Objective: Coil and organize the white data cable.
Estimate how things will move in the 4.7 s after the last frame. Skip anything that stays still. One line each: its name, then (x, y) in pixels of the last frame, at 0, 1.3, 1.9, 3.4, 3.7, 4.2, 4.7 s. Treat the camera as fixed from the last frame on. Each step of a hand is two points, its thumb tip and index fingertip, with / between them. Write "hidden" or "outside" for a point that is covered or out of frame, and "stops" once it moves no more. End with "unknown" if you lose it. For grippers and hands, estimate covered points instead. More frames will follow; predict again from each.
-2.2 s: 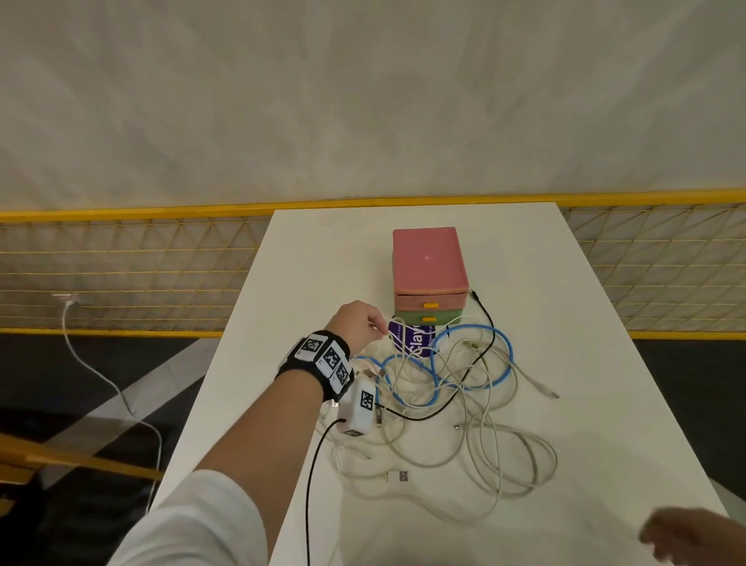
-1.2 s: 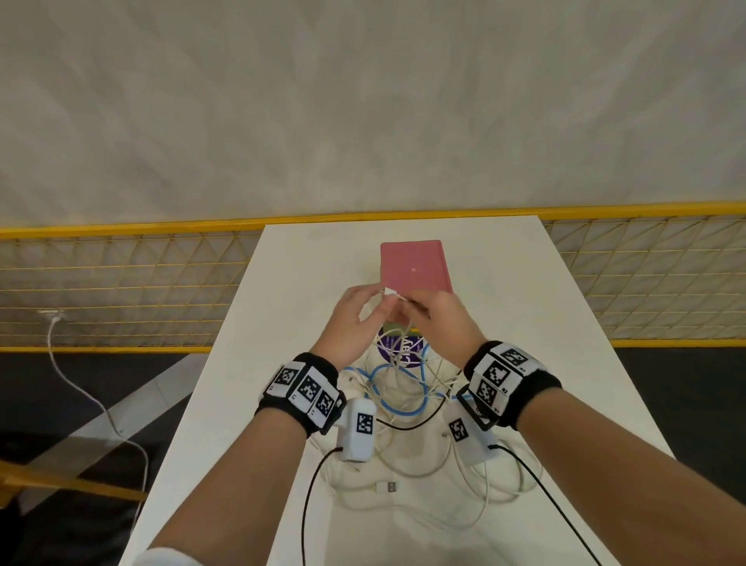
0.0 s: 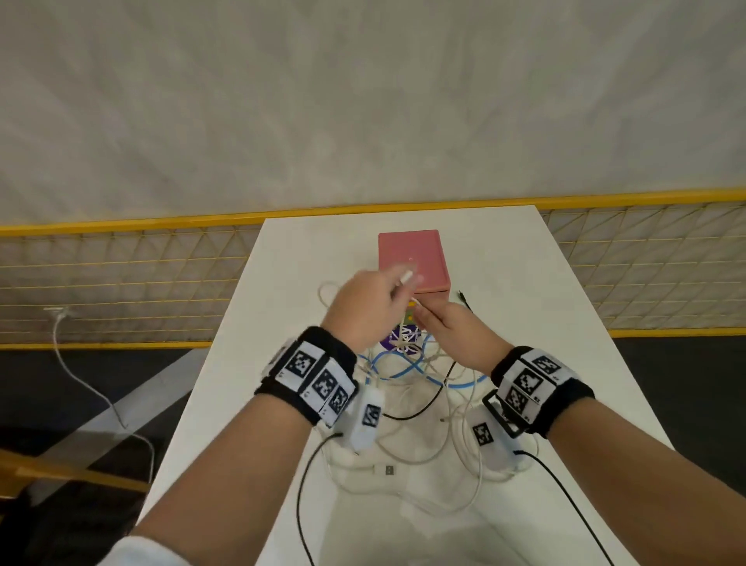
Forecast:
bunch of white data cables: (402, 327) (389, 333) (400, 307) (412, 325) (390, 304) (398, 306) (347, 297)
left hand: (419, 274)/(418, 272) (348, 249)/(340, 208) (370, 254)/(377, 252) (412, 288)/(414, 285) (385, 237)/(388, 257) (389, 279)/(396, 279) (339, 273)/(358, 269)
right hand: (414, 304)/(411, 321) (427, 333)/(425, 351) (432, 335)/(431, 353) (424, 338)/(415, 313) (448, 333)/(436, 320) (421, 291)/(420, 296) (405, 289)/(407, 296)

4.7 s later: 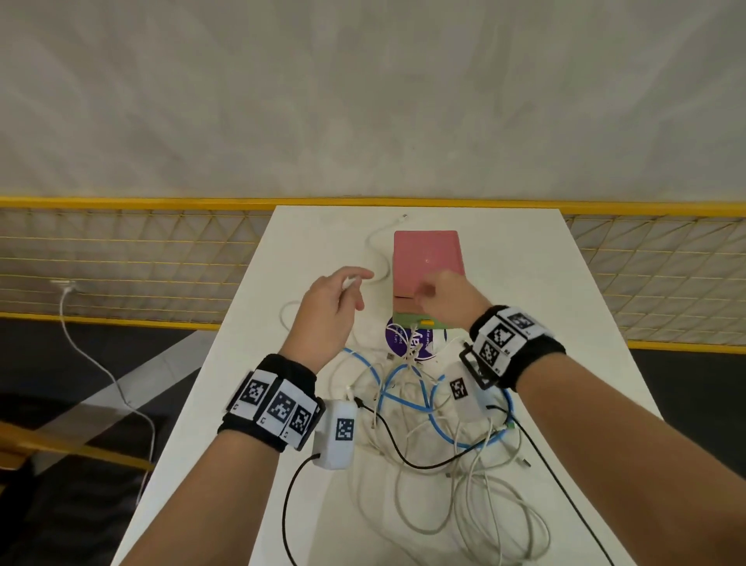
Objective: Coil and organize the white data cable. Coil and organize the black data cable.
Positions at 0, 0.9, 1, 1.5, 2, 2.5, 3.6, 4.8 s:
bunch of white data cables: (361, 303) (398, 301) (399, 287) (431, 297) (418, 286) (401, 276) (423, 294) (406, 323)
left hand: (355, 277)/(375, 274) (399, 256)/(410, 275) (391, 238)/(407, 270) (447, 277)/(444, 287) (388, 253)/(403, 200) (365, 225)/(360, 218) (414, 258)/(404, 246) (409, 289)/(399, 305)
right hand: (421, 295)/(422, 302) (406, 301)/(396, 302) (411, 309)/(400, 326) (450, 296)/(447, 315) (451, 319)/(447, 344) (477, 330)/(472, 353) (462, 319)/(453, 337) (492, 369)/(485, 373)

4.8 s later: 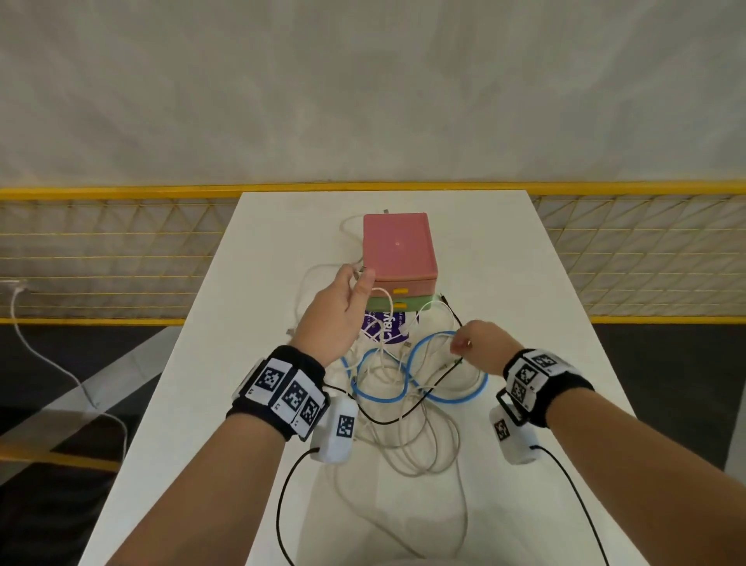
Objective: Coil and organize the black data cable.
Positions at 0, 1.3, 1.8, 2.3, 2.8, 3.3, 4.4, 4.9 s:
bunch of white data cables: (375, 306) (382, 297) (350, 301) (357, 270) (370, 255) (399, 301) (392, 301) (353, 277)
left hand: (374, 270)/(365, 287) (397, 248)/(399, 286) (368, 207)/(371, 247) (320, 213)/(318, 187) (343, 196)/(343, 207) (426, 299)/(410, 306) (393, 296)/(380, 303) (362, 255)/(348, 243)
right hand: (462, 348)/(456, 352) (399, 321)/(402, 325) (416, 330)/(414, 348) (431, 327)/(431, 353) (432, 316)/(430, 338) (416, 303)/(409, 321) (419, 308)/(407, 314) (449, 254)/(435, 211)

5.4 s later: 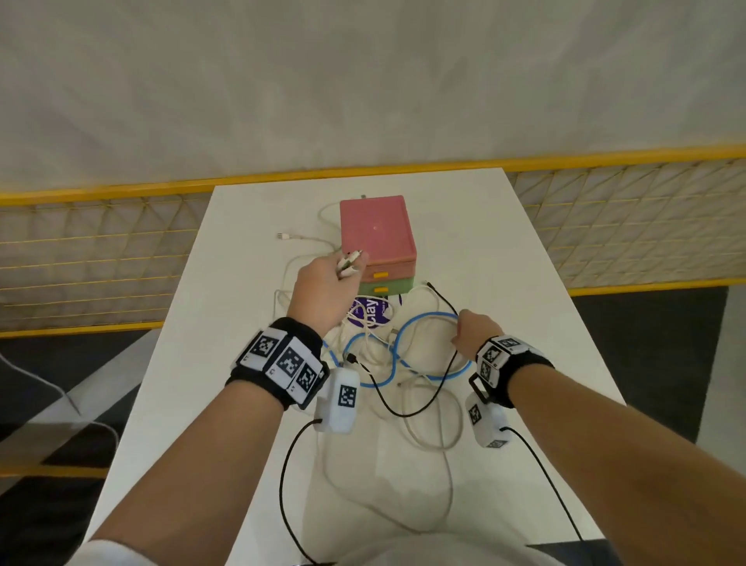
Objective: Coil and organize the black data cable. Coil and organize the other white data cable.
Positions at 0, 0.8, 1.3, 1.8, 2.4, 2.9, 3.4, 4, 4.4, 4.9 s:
bunch of white data cables: (344, 280) (352, 292) (336, 259) (364, 302) (298, 276) (318, 305) (343, 325) (370, 299) (358, 279) (368, 304)
black data cable: (434, 398) (408, 357) (408, 380) (401, 313) (339, 245) (262, 314) (280, 321) (291, 336) (279, 340) (298, 317)
left hand: (365, 251)/(348, 283) (397, 253)/(411, 271) (357, 208)/(355, 254) (400, 295)/(402, 300) (305, 235)/(298, 269) (333, 281)/(333, 306) (357, 305)/(355, 331) (403, 268)/(400, 295) (372, 238)/(384, 274) (399, 311)/(388, 327)
right hand: (456, 337)/(463, 327) (395, 334)/(389, 322) (383, 330)/(384, 320) (411, 283)/(399, 296) (400, 280)/(387, 281) (408, 351)/(411, 361) (426, 375)/(418, 374) (399, 295)/(393, 292) (384, 298)/(376, 303) (418, 297)/(421, 315)

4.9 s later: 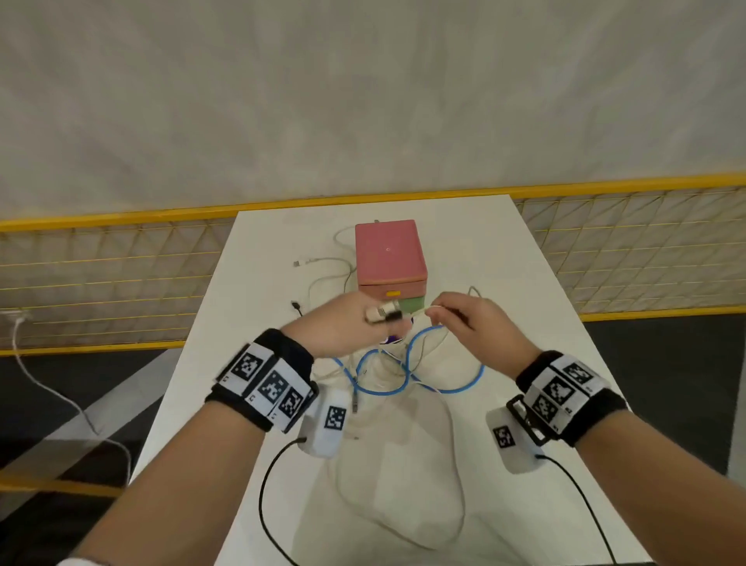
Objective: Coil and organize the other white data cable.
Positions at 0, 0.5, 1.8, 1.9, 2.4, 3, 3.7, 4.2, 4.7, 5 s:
bunch of white data cables: (382, 315) (385, 288) (371, 279) (371, 278) (351, 258) (359, 303) (322, 326) (329, 334) (346, 299) (316, 290)
black data cable: (321, 322) (323, 306) (387, 264) (381, 258) (336, 316) (370, 294) (338, 358) (345, 359) (342, 329) (325, 299)
left hand: (411, 321)/(401, 336) (379, 292)/(402, 248) (376, 275)/(395, 248) (383, 267)/(393, 256) (350, 241)/(355, 228) (344, 301)/(361, 281) (343, 312)/(333, 332) (338, 303)/(325, 336) (363, 266)/(371, 294) (283, 203)/(293, 253)
right hand: (429, 309)/(432, 326) (425, 288)/(419, 298) (403, 279)/(400, 296) (406, 275)/(400, 291) (404, 291)/(406, 308) (391, 303)/(378, 297) (385, 368)/(390, 370) (379, 355)/(385, 363) (373, 324)/(370, 342) (409, 337)/(410, 358)

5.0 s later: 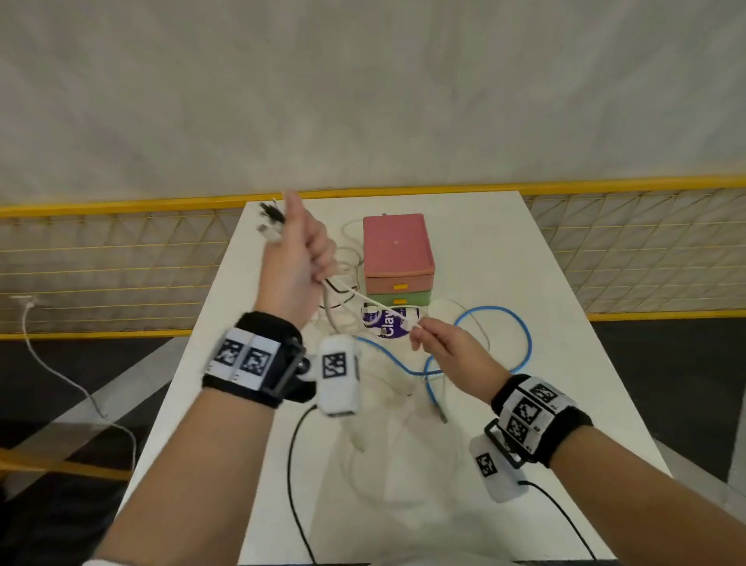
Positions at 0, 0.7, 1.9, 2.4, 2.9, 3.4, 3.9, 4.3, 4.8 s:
bunch of white data cables: (326, 280) (336, 266) (362, 281) (299, 269) (311, 313) (303, 347) (343, 314) (361, 291) (389, 301)
black data cable: (336, 289) (309, 303) (363, 301) (291, 310) (308, 356) (293, 329) (297, 318) (306, 315) (309, 313)
left hand: (296, 192)/(305, 242) (321, 220)/(310, 214) (377, 274)/(380, 269) (294, 227)/(289, 237) (336, 304)/(316, 331) (326, 336)/(306, 365) (372, 300)/(373, 318) (384, 256)/(380, 301) (420, 309)/(409, 323)
right hand: (417, 330)/(418, 350) (445, 307)/(441, 330) (402, 290)/(389, 304) (391, 257)/(371, 222) (363, 391)/(349, 408) (348, 422)/(342, 426) (370, 317)/(355, 319) (381, 322)/(375, 336) (437, 284)/(433, 309)

